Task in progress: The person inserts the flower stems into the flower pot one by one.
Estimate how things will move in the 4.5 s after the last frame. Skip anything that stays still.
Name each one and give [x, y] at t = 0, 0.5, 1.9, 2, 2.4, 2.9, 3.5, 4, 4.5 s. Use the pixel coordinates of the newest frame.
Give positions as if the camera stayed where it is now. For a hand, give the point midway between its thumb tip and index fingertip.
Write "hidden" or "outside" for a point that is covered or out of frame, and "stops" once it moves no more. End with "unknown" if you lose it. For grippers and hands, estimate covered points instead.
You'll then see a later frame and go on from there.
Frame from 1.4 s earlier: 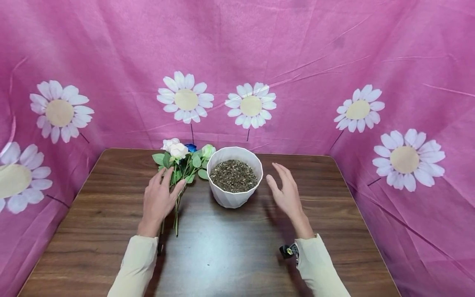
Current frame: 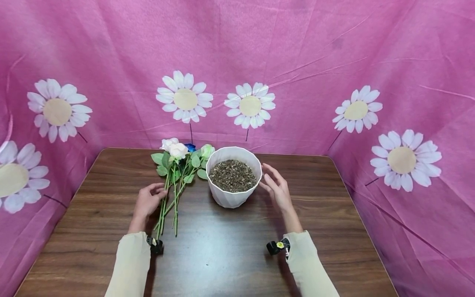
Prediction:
pale pink rose: [168, 179] [168, 177] [164, 169] [163, 169] [163, 168] [165, 158] [167, 145] [167, 132] [178, 121]
left hand: [167, 189] [167, 186] [165, 176] [164, 175] [163, 170] [165, 161] [166, 147] [174, 139] [190, 134]

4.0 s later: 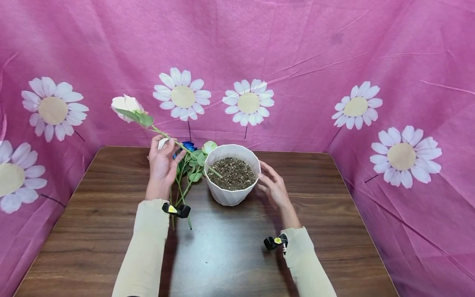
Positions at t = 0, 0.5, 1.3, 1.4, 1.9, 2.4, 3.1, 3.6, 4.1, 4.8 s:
pale pink rose: [158, 131] [168, 120] [203, 115] [207, 115] [220, 115] [223, 118] [226, 122] [226, 122] [220, 118] [213, 117]
left hand: [172, 137] [188, 132] [215, 133] [217, 134] [227, 135] [231, 139] [232, 143] [233, 143] [224, 139] [191, 141]

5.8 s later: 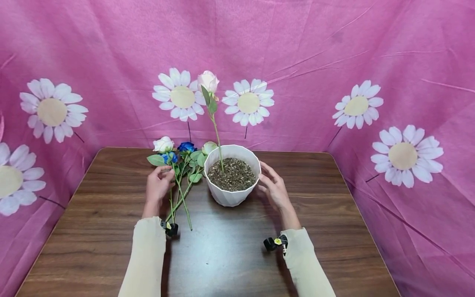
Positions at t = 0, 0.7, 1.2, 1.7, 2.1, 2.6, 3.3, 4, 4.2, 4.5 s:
white rose: [174, 171] [175, 174] [176, 172] [172, 166] [170, 162] [167, 153] [161, 147] [161, 125] [171, 119] [181, 117]
left hand: [174, 169] [181, 183] [180, 179] [178, 171] [176, 166] [175, 159] [170, 151] [180, 137] [189, 134] [199, 133]

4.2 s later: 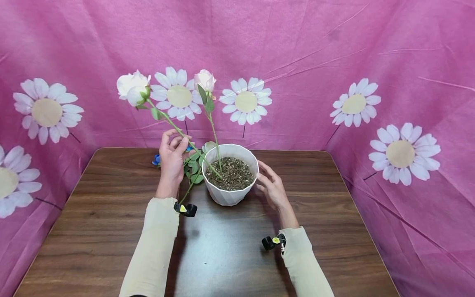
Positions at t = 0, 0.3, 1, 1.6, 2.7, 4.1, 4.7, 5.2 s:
white rose: [167, 119] [177, 116] [210, 104] [223, 103] [233, 113] [238, 124] [240, 124] [231, 118]
left hand: [186, 134] [196, 132] [223, 125] [232, 123] [238, 133] [240, 142] [242, 143] [237, 142]

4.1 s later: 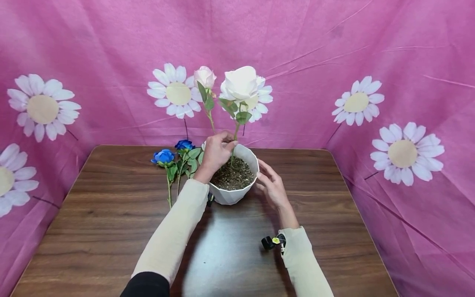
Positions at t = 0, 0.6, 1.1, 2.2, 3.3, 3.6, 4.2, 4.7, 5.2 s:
white rose: [238, 122] [240, 122] [231, 116] [223, 111] stops
dark blue rose: [181, 164] [181, 164] [181, 164] [181, 164] [181, 164] [181, 164] [181, 164] [175, 170] [171, 163]
left hand: [240, 141] [242, 142] [238, 141] [220, 139] [177, 160] [177, 170] [181, 180] [181, 184] [178, 177]

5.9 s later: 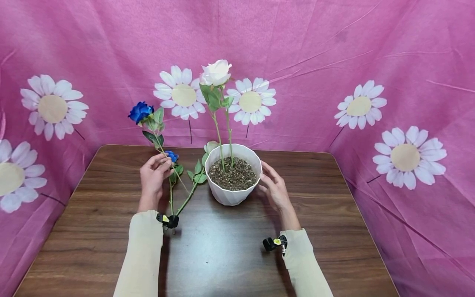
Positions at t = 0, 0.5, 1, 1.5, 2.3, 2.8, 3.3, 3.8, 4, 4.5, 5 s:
dark blue rose: [158, 141] [159, 138] [164, 126] [178, 120] [195, 124] [211, 127] [217, 130] [219, 133] [219, 135] [225, 140] [223, 140]
left hand: [172, 158] [174, 151] [179, 140] [194, 136] [210, 141] [218, 145] [222, 147] [224, 149] [225, 151] [226, 156] [228, 155]

